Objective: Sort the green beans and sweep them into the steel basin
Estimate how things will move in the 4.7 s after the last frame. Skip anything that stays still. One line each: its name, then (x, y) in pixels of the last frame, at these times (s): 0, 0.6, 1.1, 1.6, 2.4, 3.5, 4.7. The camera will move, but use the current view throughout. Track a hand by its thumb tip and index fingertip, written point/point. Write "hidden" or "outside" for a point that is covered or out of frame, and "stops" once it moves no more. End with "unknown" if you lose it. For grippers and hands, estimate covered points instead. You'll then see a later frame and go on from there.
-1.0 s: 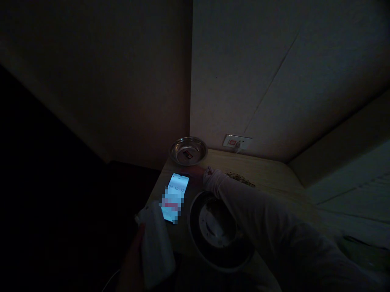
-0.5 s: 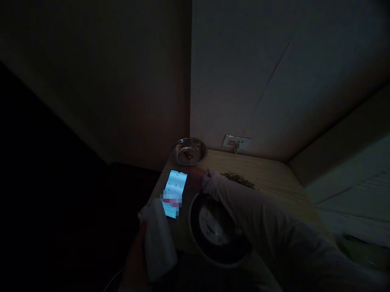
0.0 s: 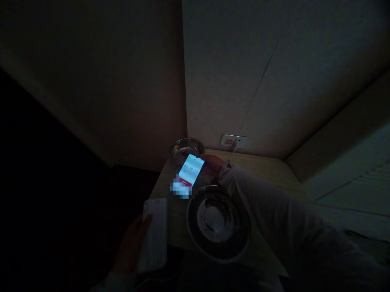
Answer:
smartphone with lit screen: (188, 174) (213, 166) (202, 174) (194, 180) (194, 183) (194, 189) (191, 195)
white power bank: (153, 234) (172, 214) (171, 218) stops
white charging cable: (149, 280) (155, 283) (160, 285) (158, 285) (160, 281) hidden (160, 263)
left hand: (151, 215)/(153, 212) (175, 196)/(175, 195) (173, 203)/(176, 202) (174, 205)/(173, 213) (173, 206)/(172, 213) (171, 208)/(170, 217) (165, 213)/(164, 222)
right hand: (198, 158)/(193, 159) (229, 156)/(224, 154) (217, 163)/(212, 162) (210, 167)/(205, 165) (212, 166)/(208, 160) (219, 171)/(212, 166) (216, 177)/(210, 170)

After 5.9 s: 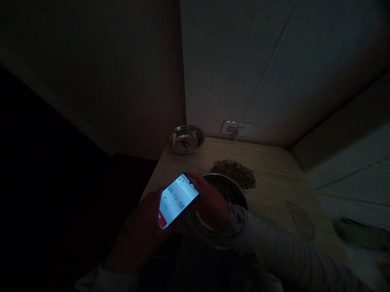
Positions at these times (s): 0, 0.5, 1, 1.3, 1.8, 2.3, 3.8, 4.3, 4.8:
smartphone with lit screen: (173, 204) (163, 179) (169, 170) (170, 170) (171, 172) (171, 171) (172, 188) (177, 180) hidden
left hand: (178, 218)/(172, 192) (168, 189)/(164, 185) (172, 179)/(167, 177) (174, 176)/(165, 171) (166, 190)/(157, 180) (177, 178)/(167, 161) (175, 198)/(172, 174) (176, 191)/(176, 167) unknown
right hand: (190, 182)/(186, 176) (250, 183)/(240, 175) (308, 231)/(300, 215) (294, 223)/(283, 215) (247, 223)/(244, 224) (248, 221)/(250, 231) (250, 222)/(250, 232) (249, 222)/(250, 231) (248, 222)/(248, 230)

